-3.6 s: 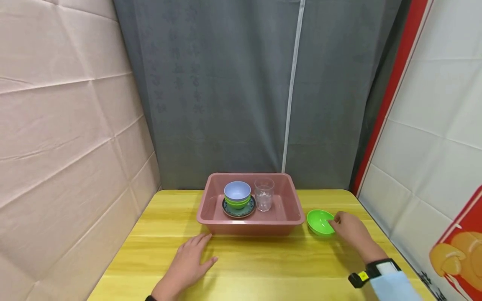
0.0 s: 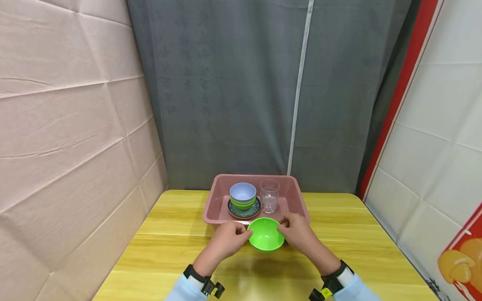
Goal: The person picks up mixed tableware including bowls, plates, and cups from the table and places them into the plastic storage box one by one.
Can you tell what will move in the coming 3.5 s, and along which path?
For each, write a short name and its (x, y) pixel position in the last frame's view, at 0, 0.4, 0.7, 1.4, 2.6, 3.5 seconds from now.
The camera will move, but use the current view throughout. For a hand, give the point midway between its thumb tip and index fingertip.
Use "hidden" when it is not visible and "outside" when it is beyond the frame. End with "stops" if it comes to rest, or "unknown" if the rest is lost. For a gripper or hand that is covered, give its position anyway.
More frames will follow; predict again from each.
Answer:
green plastic bowl: (266, 234) (264, 237) (263, 236) (251, 227) (244, 187) hidden
left hand: (249, 239) (242, 243) (240, 241) (229, 230) (228, 192) unknown
right hand: (281, 230) (278, 232) (277, 231) (321, 225) (321, 238) unknown

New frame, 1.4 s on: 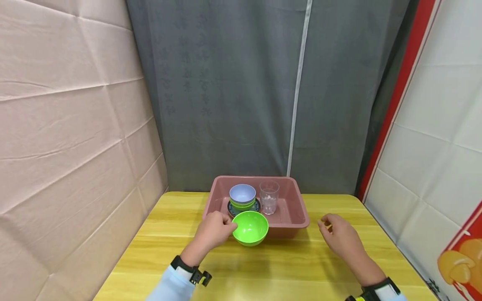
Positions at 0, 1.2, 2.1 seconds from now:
green plastic bowl: (250, 228) (244, 188) hidden
left hand: (228, 231) (228, 193) unknown
right hand: (321, 226) (320, 239) unknown

